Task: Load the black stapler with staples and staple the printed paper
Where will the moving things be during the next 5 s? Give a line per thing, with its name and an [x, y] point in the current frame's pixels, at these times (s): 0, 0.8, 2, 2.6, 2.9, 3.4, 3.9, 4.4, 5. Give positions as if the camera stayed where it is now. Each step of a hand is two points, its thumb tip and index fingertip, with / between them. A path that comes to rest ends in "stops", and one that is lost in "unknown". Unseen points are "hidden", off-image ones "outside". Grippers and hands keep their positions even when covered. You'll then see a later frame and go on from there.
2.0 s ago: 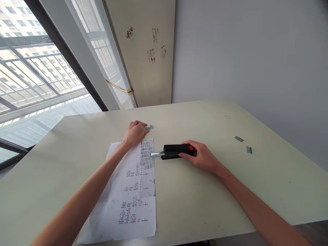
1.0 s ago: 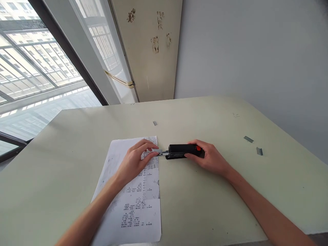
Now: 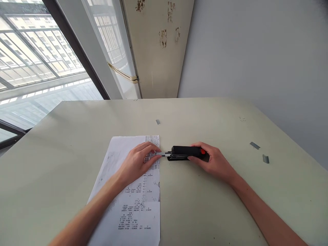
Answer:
black stapler with red button: [188, 153] [187, 153] [188, 159] [188, 159] [189, 159] [190, 159] [190, 163] [186, 166] [179, 167]
printed white paper: [129, 188] [129, 188] [129, 188] [132, 188] [130, 193] [144, 194] [150, 194] [154, 194] [155, 191]
left hand: [160, 155]/[161, 153] [160, 158]/[160, 152] [180, 165]/[172, 163] [150, 134]/[146, 135] [153, 138]/[144, 141] [166, 137]/[156, 142] [159, 145]/[160, 143] [170, 205]/[179, 180] [173, 201]/[180, 176]
right hand: [189, 156]/[189, 151] [189, 156]/[188, 151] [189, 161]/[186, 148] [188, 160]/[191, 154] [188, 161]/[191, 154] [188, 161]/[190, 155] [196, 159]/[189, 155] [171, 142]/[167, 145] [165, 153]/[162, 147]

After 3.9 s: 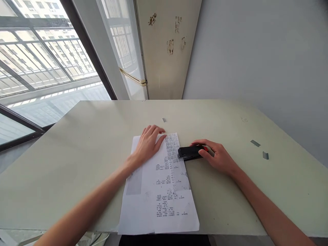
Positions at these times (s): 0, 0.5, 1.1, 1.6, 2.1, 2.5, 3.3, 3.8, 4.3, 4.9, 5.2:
black stapler with red button: [193, 152] [189, 154] [183, 154] [183, 157] [190, 152] [196, 149] [198, 141] [215, 127] [220, 128] [203, 134] [178, 135]
printed white paper: [157, 178] [161, 176] [162, 173] [162, 173] [162, 173] [162, 173] [150, 174] [206, 160] [226, 151] stops
left hand: [166, 136]/[167, 135] [175, 185]/[183, 166] [178, 182]/[185, 163] [178, 181]/[185, 160] [179, 181]/[185, 159] [178, 180]/[182, 163] [140, 179]/[146, 156] [199, 162]/[200, 144] [200, 146]/[202, 140] [149, 137]/[153, 142] [149, 137]/[151, 140]
right hand: [199, 147]/[193, 146] [177, 132]/[173, 137] [172, 142]/[169, 139] [171, 144]/[170, 141] [172, 145]/[170, 140] [171, 145]/[167, 135] [196, 143]/[200, 141] [216, 125]/[216, 132] [221, 123]/[220, 130] [200, 130]/[204, 135] [176, 135]/[180, 134]

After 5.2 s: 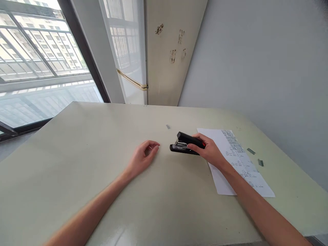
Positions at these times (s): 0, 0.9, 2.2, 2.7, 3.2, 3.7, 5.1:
black stapler with red button: [188, 143] [178, 152] [177, 158] [177, 161] [180, 154] [179, 150] [181, 150]
silver strip of staples: hidden hidden hidden hidden [142, 146] [146, 150] [159, 160]
left hand: [159, 146]/[160, 148] [151, 137]/[152, 140] [146, 139]/[156, 140] [147, 141]/[155, 141] [142, 138]/[145, 141] [154, 150]/[157, 140] [152, 144]/[168, 147]
right hand: [187, 145]/[189, 143] [188, 141]/[181, 142] [175, 151]/[173, 155] [175, 152]/[168, 159] [178, 148]/[176, 148] [178, 151]/[179, 145] [172, 167]/[171, 155]

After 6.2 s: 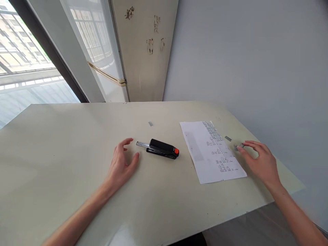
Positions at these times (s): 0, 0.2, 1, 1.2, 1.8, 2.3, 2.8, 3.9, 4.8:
black stapler with red button: [162, 149] [162, 149] [163, 155] [162, 157] [162, 157] [160, 160] [159, 160] [161, 165] [163, 162]
left hand: [137, 153]/[131, 140] [139, 154]/[134, 141] [137, 171]/[137, 167] [139, 172]/[138, 171] [147, 169]/[139, 168] [151, 163]/[144, 165] [152, 165]/[145, 165] [149, 180]/[147, 182] [138, 159]/[137, 163]
right hand: [238, 147]/[240, 145] [242, 148]/[243, 147] [178, 134]/[172, 136] [167, 138]/[162, 144] [166, 139]/[162, 149] [162, 143]/[160, 151] [163, 142]/[159, 151] [148, 183]/[167, 145] [155, 172]/[168, 146]

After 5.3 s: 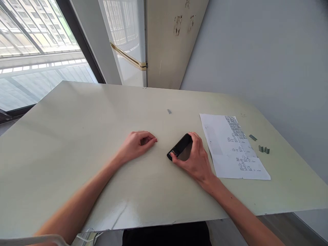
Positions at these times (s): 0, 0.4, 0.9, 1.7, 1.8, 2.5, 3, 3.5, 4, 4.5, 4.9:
black stapler with red button: [180, 147] [179, 147] [180, 155] [185, 157] [185, 156] [149, 125] [139, 118] [132, 110] [148, 104] stops
printed white paper: [230, 145] [230, 145] [230, 145] [230, 144] [230, 144] [201, 159] [177, 159] [151, 158] [148, 158] stops
left hand: [156, 140]/[155, 144] [157, 141]/[155, 145] [158, 142]/[156, 146] [176, 169]/[178, 149] [180, 169]/[178, 155] [149, 126]/[146, 129] [136, 115]/[135, 112] [127, 107]/[126, 105] [149, 104]/[145, 102] [134, 106]/[130, 104] [135, 107]/[133, 108]
right hand: [172, 153]/[186, 132] [169, 157]/[183, 131] [181, 163]/[186, 151] [224, 165]/[222, 154] [224, 168]/[223, 154] [217, 175]/[215, 157] [191, 176]/[190, 156] [165, 175]/[164, 153] [163, 176]/[162, 154] [194, 127]/[189, 128] [195, 121]/[191, 125]

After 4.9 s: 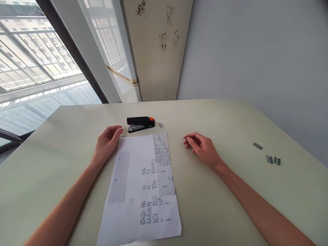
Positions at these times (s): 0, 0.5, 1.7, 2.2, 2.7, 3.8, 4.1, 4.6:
black stapler with red button: [140, 124] [140, 124] [140, 124] [140, 124] [140, 122] [194, 151] [193, 151] [190, 150]
left hand: [123, 129]/[123, 128] [124, 128]/[123, 132] [123, 129]/[123, 134] [124, 128]/[123, 129] [140, 121]/[136, 118] [188, 161]/[183, 141] [174, 163]/[174, 146] [177, 157]/[175, 147]
right hand: [187, 138]/[184, 141] [188, 135]/[185, 139] [188, 137]/[185, 142] [188, 137]/[185, 141] [190, 136]/[186, 140] [199, 127]/[195, 130] stops

